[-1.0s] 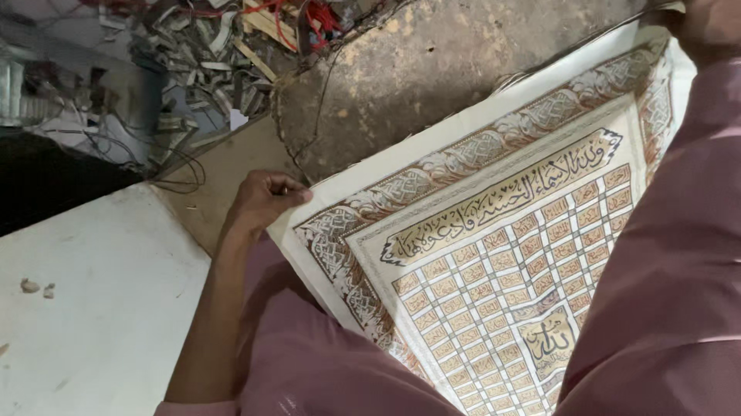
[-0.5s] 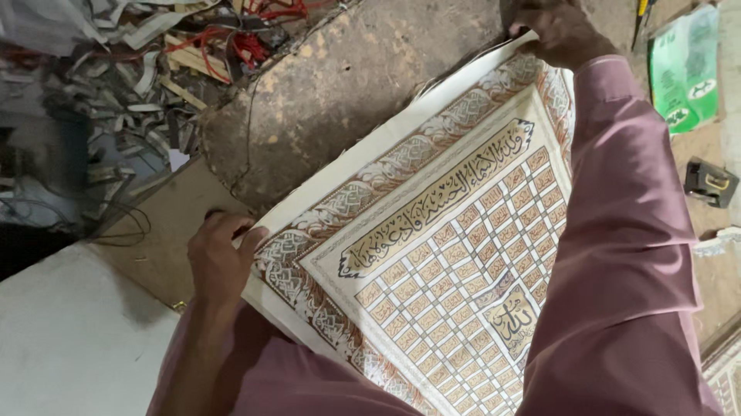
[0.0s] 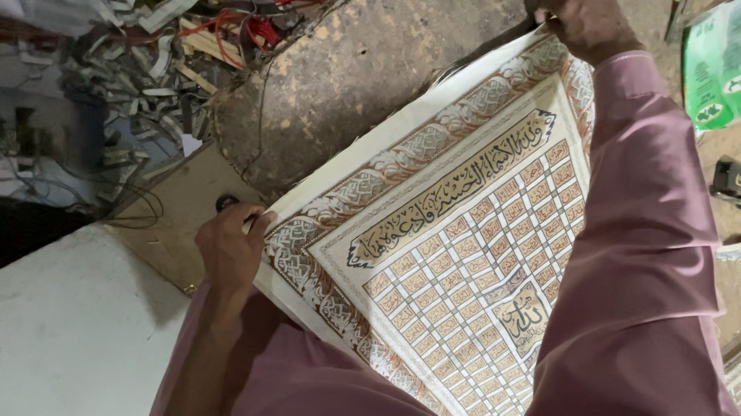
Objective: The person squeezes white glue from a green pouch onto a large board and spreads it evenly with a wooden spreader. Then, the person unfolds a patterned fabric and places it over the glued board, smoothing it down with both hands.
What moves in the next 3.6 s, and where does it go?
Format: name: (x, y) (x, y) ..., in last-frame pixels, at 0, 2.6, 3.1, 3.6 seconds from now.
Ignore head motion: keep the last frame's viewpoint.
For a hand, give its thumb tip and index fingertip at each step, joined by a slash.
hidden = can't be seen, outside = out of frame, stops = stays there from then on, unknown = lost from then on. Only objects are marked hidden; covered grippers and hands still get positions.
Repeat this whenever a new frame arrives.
patterned fabric with Arabic calligraphy: (512, 298) (509, 297) (506, 297) (493, 260)
left hand: (273, 214)/(260, 211) (259, 212)/(250, 212) (262, 209)/(254, 208) (271, 208)/(269, 195)

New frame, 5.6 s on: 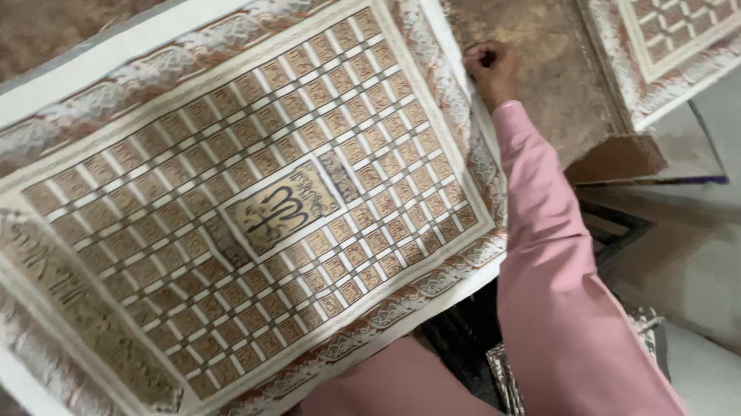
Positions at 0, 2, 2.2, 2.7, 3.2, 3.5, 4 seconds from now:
left hand: (128, 381)/(125, 384) outside/(127, 397) (135, 414)/(114, 394) (123, 405)/(106, 377) (120, 392)/(94, 379) (140, 390)/(112, 377) (140, 404)/(124, 386)
right hand: (464, 55)/(465, 49) outside (82, 354)/(47, 295) outside outside/(141, 390) (102, 352)/(75, 307) outside/(3, 156)

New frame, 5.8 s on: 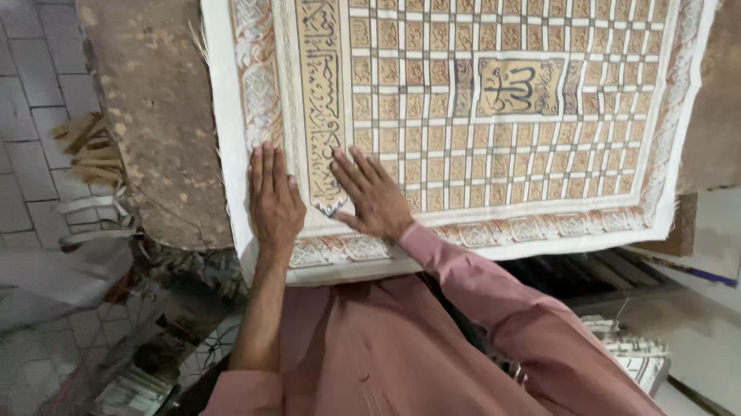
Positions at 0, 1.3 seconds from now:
left hand: (289, 176)/(275, 150) (343, 192)/(337, 165)
right hand: (332, 214)/(334, 160) outside

